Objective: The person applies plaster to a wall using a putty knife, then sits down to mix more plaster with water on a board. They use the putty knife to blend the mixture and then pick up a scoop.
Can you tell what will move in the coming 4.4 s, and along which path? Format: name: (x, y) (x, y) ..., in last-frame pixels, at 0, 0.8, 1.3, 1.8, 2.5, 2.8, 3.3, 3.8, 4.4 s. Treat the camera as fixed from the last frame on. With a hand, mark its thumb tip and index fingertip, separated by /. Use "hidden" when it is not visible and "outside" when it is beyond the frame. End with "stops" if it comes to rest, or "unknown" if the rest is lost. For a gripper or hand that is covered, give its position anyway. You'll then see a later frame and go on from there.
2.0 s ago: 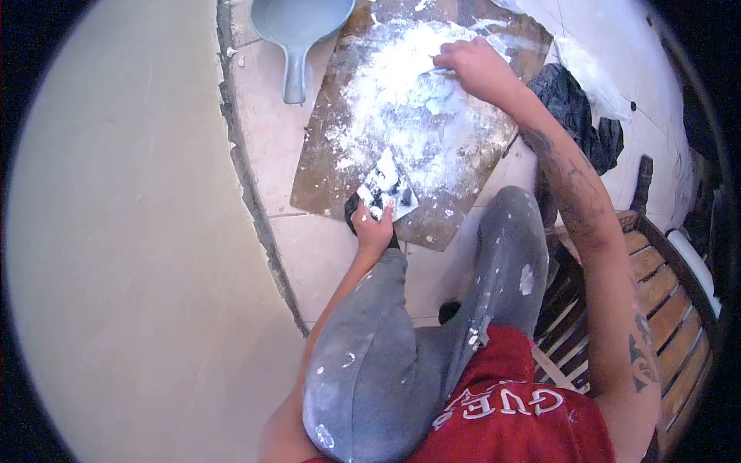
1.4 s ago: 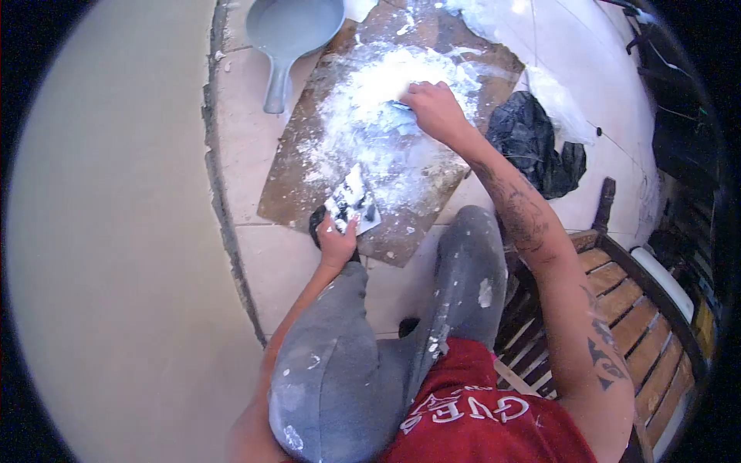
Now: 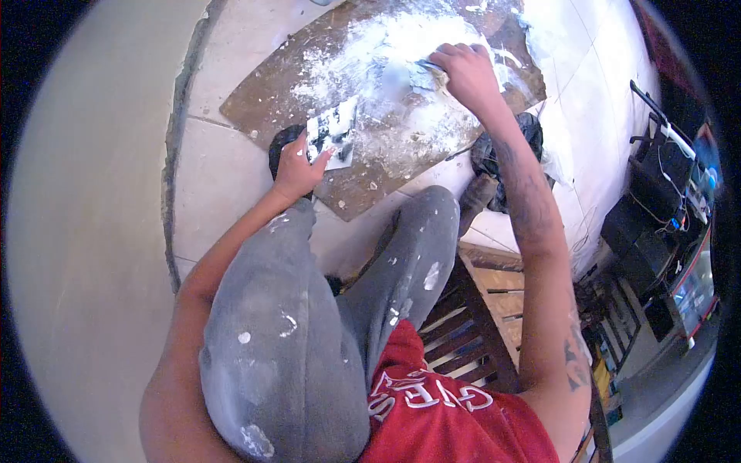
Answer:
blue-handled putty scraper: (432, 67) (422, 96) (450, 64) (442, 51) (424, 65) (445, 67) (448, 66) (438, 71) (415, 87)
left hand: (330, 150)/(316, 129) (330, 150)/(322, 131) (330, 150)/(319, 129) (333, 154)/(322, 133) (336, 155)/(321, 132) (336, 155)/(326, 136) (338, 154)/(331, 132) stops
right hand: (454, 71)/(437, 60) (414, 107)/(412, 99) (475, 69)/(469, 52) (468, 61)/(462, 50) (436, 83)/(432, 70) (469, 82)/(461, 63) (465, 80)/(460, 67) (458, 77)/(450, 64) (432, 97)/(425, 90)

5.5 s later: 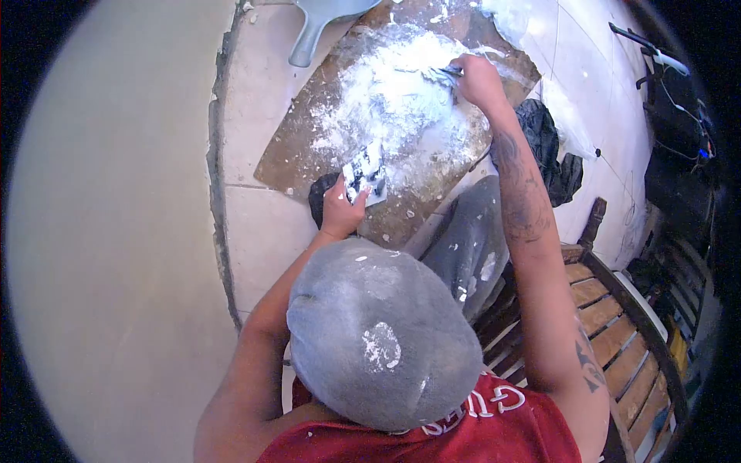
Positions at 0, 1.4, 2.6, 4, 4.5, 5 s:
plaster-smeared metal scraper: (365, 176) (417, 94) (383, 58) (346, 163) stops
blue-handled putty scraper: (446, 74) (438, 107) (410, 148) (434, 105) (422, 106) (419, 105)
left hand: (366, 189)/(356, 174) (418, 107)/(411, 102) (373, 75)/(358, 56) (346, 180)/(338, 173) stops
right hand: (460, 76)/(451, 67) (436, 113)/(442, 111) (429, 166)/(412, 158) (444, 117)/(439, 92) (445, 111)/(429, 100) (439, 109)/(424, 99)

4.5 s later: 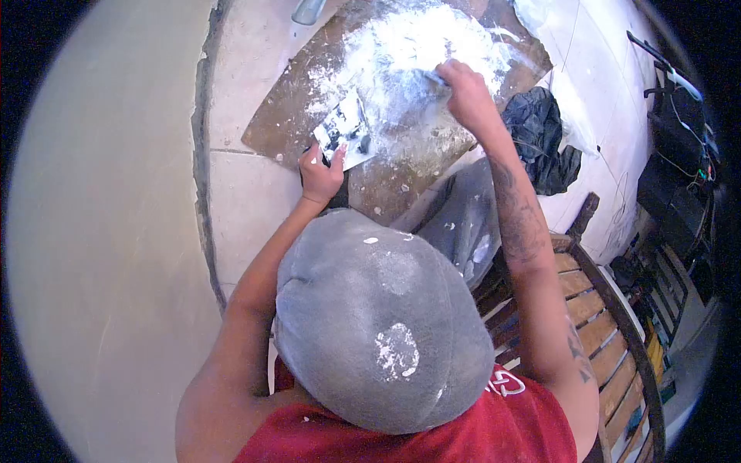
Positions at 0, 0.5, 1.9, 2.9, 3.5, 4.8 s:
blue-handled putty scraper: (433, 79) (428, 77) (431, 69) (433, 72) (423, 51) (465, 80)
right hand: (457, 86)/(441, 73) (449, 83)/(435, 71) (446, 75)/(437, 70) (455, 73)/(439, 65) (445, 46)/(427, 42) (461, 58)/(465, 45)

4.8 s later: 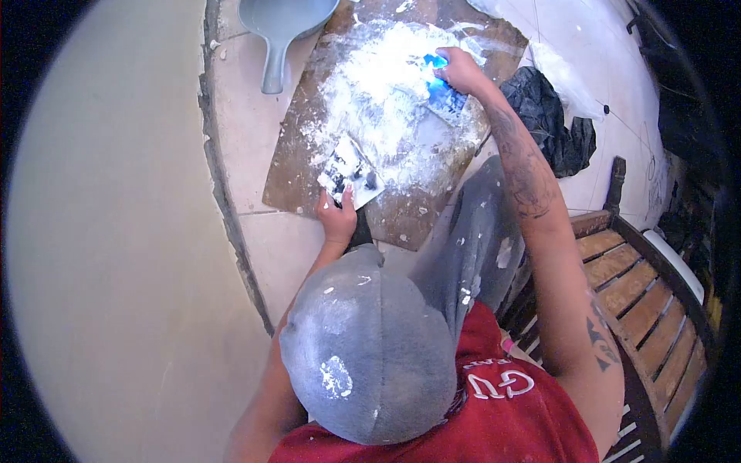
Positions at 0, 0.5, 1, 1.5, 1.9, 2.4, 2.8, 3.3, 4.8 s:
plaster-smeared metal scraper: (351, 174) (348, 172) (347, 153) (356, 113) (366, 75) (388, 94) (408, 81) (393, 77) (365, 169)
blue-handled putty scraper: (443, 89) (429, 61) (411, 84) (438, 71) (431, 65) (433, 78) (427, 84) (441, 76) (428, 107)
left hand: (347, 188)/(337, 186) (349, 188)/(339, 185) (341, 175)/(326, 169) (391, 87)/(390, 85) (361, 94)/(352, 87) (390, 113)/(371, 98) (408, 101)/(395, 83) (394, 89)/(372, 71) (359, 181)/(348, 169)
right hand: (431, 70)/(431, 54) (451, 60)/(447, 43) (433, 93)/(421, 87) (432, 102)/(434, 99) (456, 86)/(447, 72) (442, 93)/(441, 70) (424, 88)/(430, 65) (446, 91)/(458, 61) (437, 96)/(425, 87)

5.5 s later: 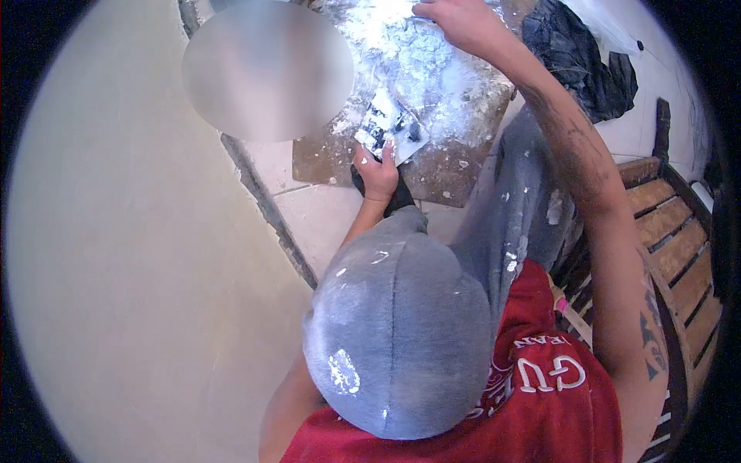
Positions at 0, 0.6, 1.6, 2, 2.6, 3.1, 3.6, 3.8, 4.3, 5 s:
plaster-smeared metal scraper: (390, 128) (390, 128) (386, 129) (390, 128) (399, 38) (391, 142) (385, 132) stops
blue-handled putty scraper: (427, 24) (428, 32) (344, 39) (401, 0) (433, 18) (433, 46) (444, 72) (439, 68) (421, 39) (424, 14)
left hand: (390, 142)/(375, 132) (388, 142)/(372, 134) (388, 143)/(372, 134) (383, 143)/(366, 134) (397, 51)/(372, 33) (392, 153)/(378, 142) (384, 145)/(370, 140) stops
right hand: (434, 20)/(429, 18) (424, 31)/(410, 30) (356, 21)/(347, 26) (404, 36)/(411, 39) (453, 30)/(431, 22) (458, 51)/(443, 41) (429, 97)/(423, 92) (427, 83)/(417, 76) (441, 28)/(409, 19) (421, 2)/(406, 0)

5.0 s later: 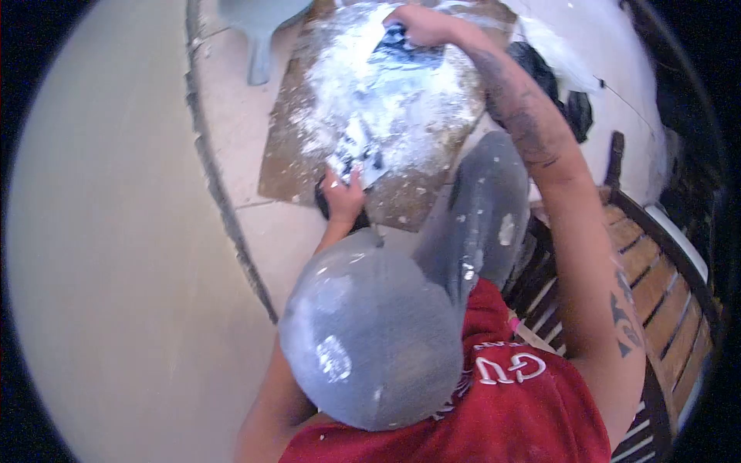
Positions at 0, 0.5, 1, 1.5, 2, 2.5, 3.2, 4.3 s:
blue-handled putty scraper: (408, 50) (411, 53) (400, 81) (396, 75) (400, 68) (414, 86) (398, 111) (415, 101)
right hand: (408, 38)/(394, 35) (432, 62)/(417, 47) (418, 77)/(409, 73) (417, 71)/(404, 69) (426, 60)/(408, 54) (431, 91)/(420, 80) (381, 126)/(377, 118) (402, 102)/(391, 90)

